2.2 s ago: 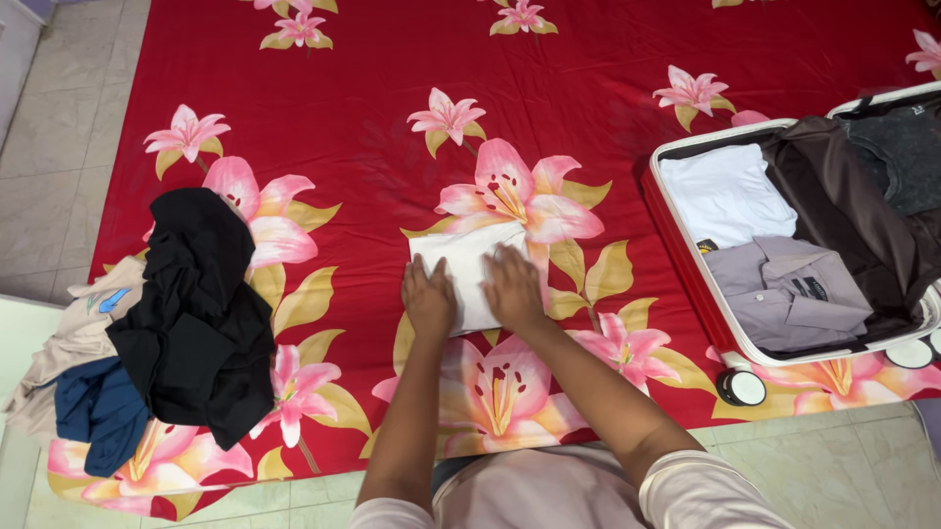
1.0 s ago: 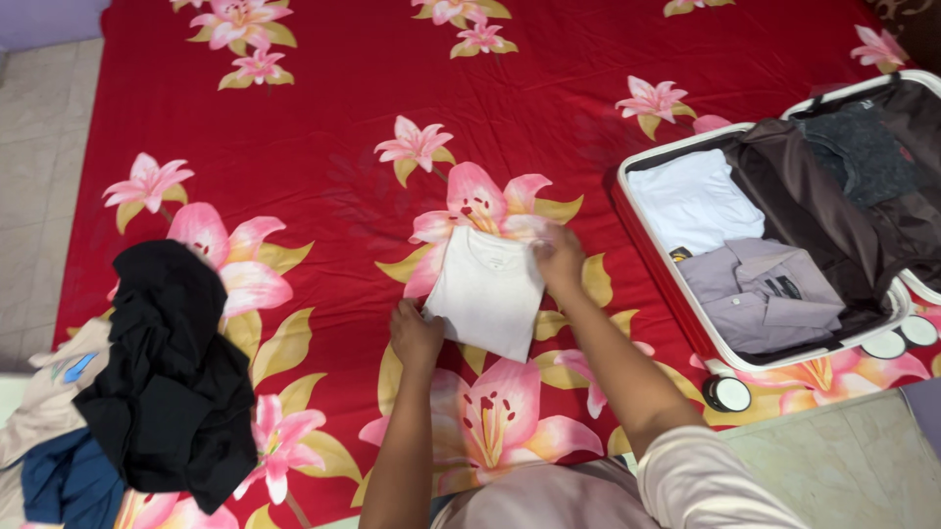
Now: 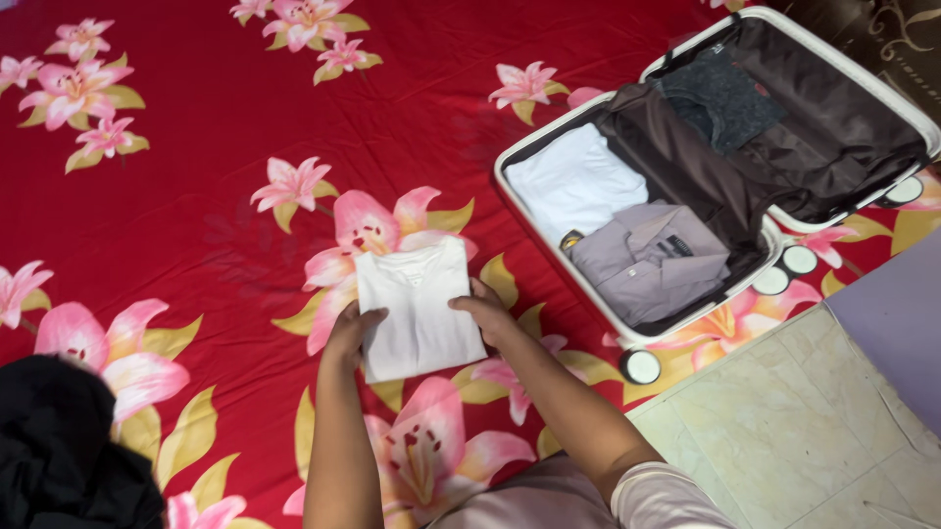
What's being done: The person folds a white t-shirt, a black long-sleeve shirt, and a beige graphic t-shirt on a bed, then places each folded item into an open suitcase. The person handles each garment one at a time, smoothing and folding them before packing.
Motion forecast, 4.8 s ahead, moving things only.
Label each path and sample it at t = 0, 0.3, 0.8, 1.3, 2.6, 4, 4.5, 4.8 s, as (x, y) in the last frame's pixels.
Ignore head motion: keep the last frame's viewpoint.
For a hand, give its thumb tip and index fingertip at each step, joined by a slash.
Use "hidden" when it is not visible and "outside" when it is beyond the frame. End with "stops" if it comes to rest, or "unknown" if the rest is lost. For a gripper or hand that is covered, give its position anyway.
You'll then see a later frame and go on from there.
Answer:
white t-shirt: (419, 310) (436, 299) (476, 286) (521, 339) (672, 314) (603, 228) (602, 221) (599, 231)
left hand: (384, 311)/(382, 300) (397, 303)/(391, 283) (435, 306)/(429, 276) (466, 335)/(467, 294) (625, 287)/(588, 235) (608, 199)/(592, 164) (601, 188)/(585, 158) (567, 220)/(525, 191)
right hand: (451, 303)/(448, 283) (467, 284)/(463, 265) (507, 262)/(493, 265) (565, 316)/(543, 300) (698, 296)/(671, 271) (661, 273)/(637, 277) (666, 194)/(608, 210) (632, 220)/(621, 199)

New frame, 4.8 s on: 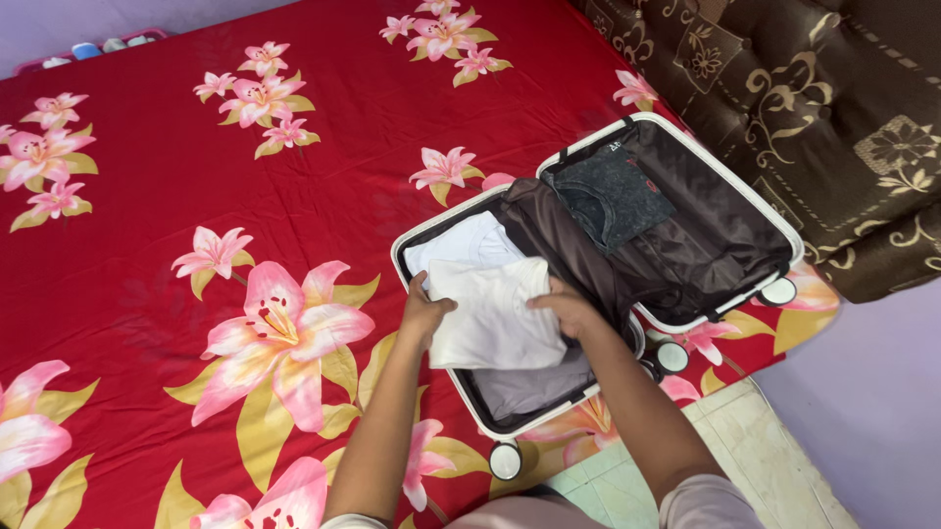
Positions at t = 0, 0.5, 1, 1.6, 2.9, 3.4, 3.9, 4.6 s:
white t-shirt: (493, 313) (472, 273) (465, 266) (464, 268) (455, 274) (462, 266) stops
left hand: (455, 302)/(424, 271) (435, 292)/(396, 256) (424, 287)/(399, 252) (464, 296)/(432, 252) (461, 324)/(431, 261) (456, 334)/(442, 263) (462, 349)/(441, 316) (465, 370)/(455, 339)
right hand: (530, 303)/(527, 281) (508, 261)/(517, 228) (506, 256)/(511, 228) (510, 257)/(514, 240) (459, 254)/(464, 227) (495, 285)/(495, 251) (503, 327)/(507, 301) (499, 409)/(502, 400)

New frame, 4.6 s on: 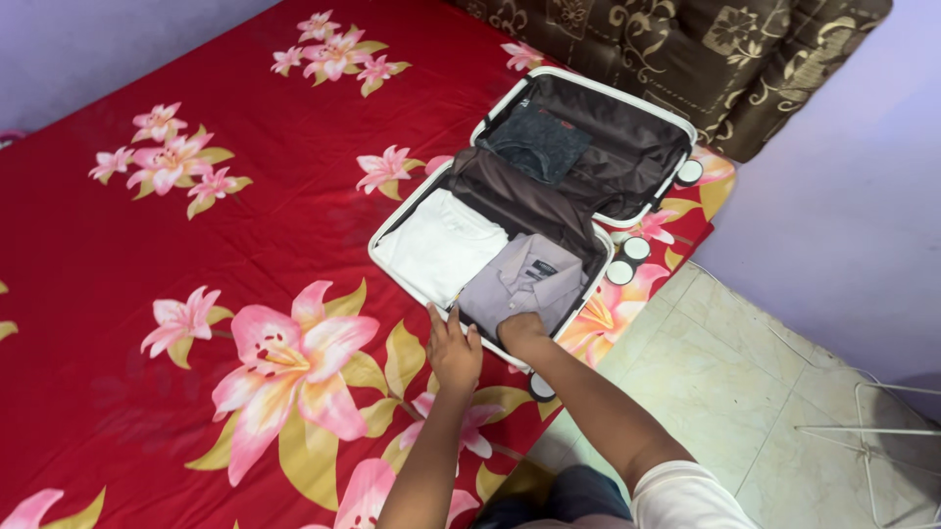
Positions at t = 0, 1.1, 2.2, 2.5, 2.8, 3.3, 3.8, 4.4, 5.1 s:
black long-sleeve shirt: hidden outside outside outside outside outside outside (195, 510) (295, 384)
left hand: (474, 327)/(453, 307) (468, 337)/(448, 318) outside outside outside outside outside outside (208, 527)/outside
right hand: (513, 353)/(511, 346) (483, 357)/(476, 318) outside outside outside outside (215, 487)/(211, 486) (313, 302)/(306, 291) (321, 286)/(316, 293)

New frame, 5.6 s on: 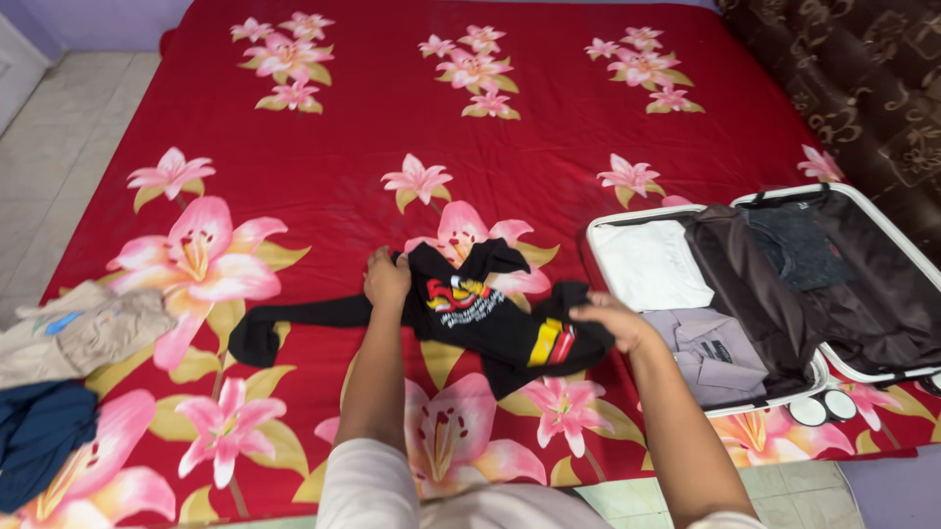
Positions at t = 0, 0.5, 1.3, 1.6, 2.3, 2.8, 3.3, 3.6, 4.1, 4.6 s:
black long-sleeve shirt: (478, 313) (490, 327) (380, 274) (389, 299) (404, 294) (387, 321) (402, 388) (411, 398) (423, 383) (431, 391)
left hand: (404, 254)/(383, 244) (418, 273)/(409, 272) (241, 336)/(237, 307) (277, 344)/(273, 337) (315, 343)/(303, 338) (266, 420)/(262, 412) (312, 512)/(293, 509) outside/(311, 517) (352, 468)/(333, 457) (378, 494)/(373, 485)
right hand: (573, 313)/(562, 304) (603, 306)/(600, 298) (531, 268)/(518, 252) (524, 306)/(521, 294) (484, 332)/(479, 312) (521, 330)/(518, 324) (530, 411)/(528, 396) (540, 407)/(538, 398) (551, 381)/(566, 370) (581, 359)/(585, 349)

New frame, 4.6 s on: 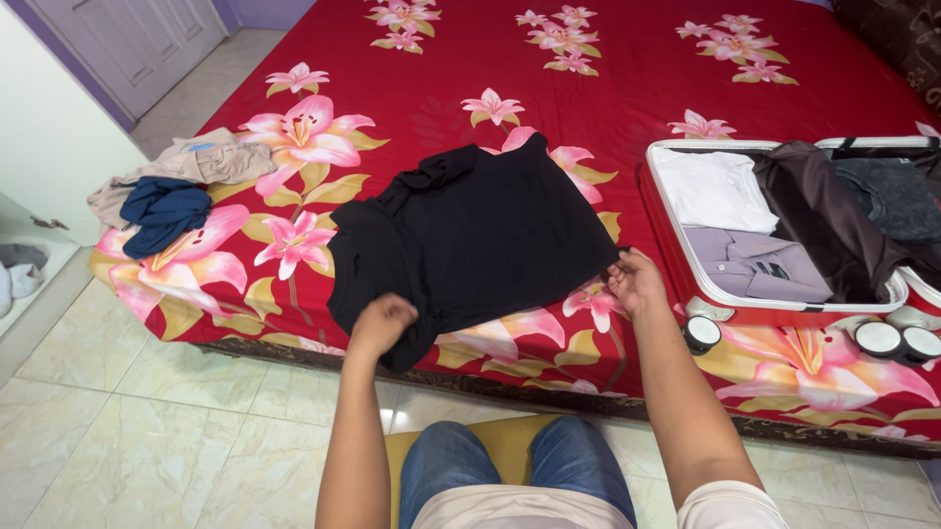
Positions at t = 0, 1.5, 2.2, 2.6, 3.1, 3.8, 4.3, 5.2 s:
black long-sleeve shirt: (473, 242) (480, 225) (493, 245) (485, 252) (464, 249) (462, 242) (465, 227) (470, 255)
left hand: (411, 314)/(408, 311) (341, 302)/(328, 295) (369, 221)/(349, 212) (331, 199)/(318, 203) (342, 195)/(333, 193) (343, 195)/(335, 192) (345, 196)/(337, 190) (424, 197)/(411, 177)
right hand: (622, 252)/(628, 247) (428, 300)/(424, 289) (424, 232)/(422, 218) (472, 193)/(468, 179) (533, 162)/(528, 151) (437, 158)/(438, 156) (415, 126)/(406, 95) (555, 154)/(573, 138)

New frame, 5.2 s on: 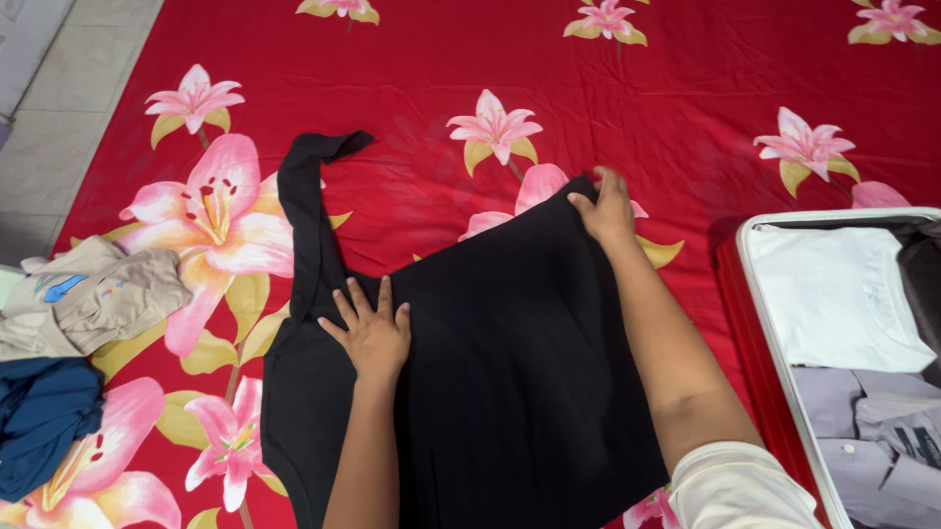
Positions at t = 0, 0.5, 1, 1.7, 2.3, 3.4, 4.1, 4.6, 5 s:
black long-sleeve shirt: (478, 375) (477, 371) (450, 333) (440, 353) (445, 381) (457, 414) (462, 443) (472, 469) (479, 479)
left hand: (407, 307)/(384, 278) (545, 268)/(540, 236) (554, 192)/(544, 179) (606, 303)/(600, 272) (604, 446)/(590, 405) outside outside outside outside
right hand: (576, 199)/(601, 174) (602, 244)/(601, 235) (617, 270)/(631, 251) (661, 349)/(656, 315) (620, 413)/(630, 376) outside/(436, 528) outside outside outside

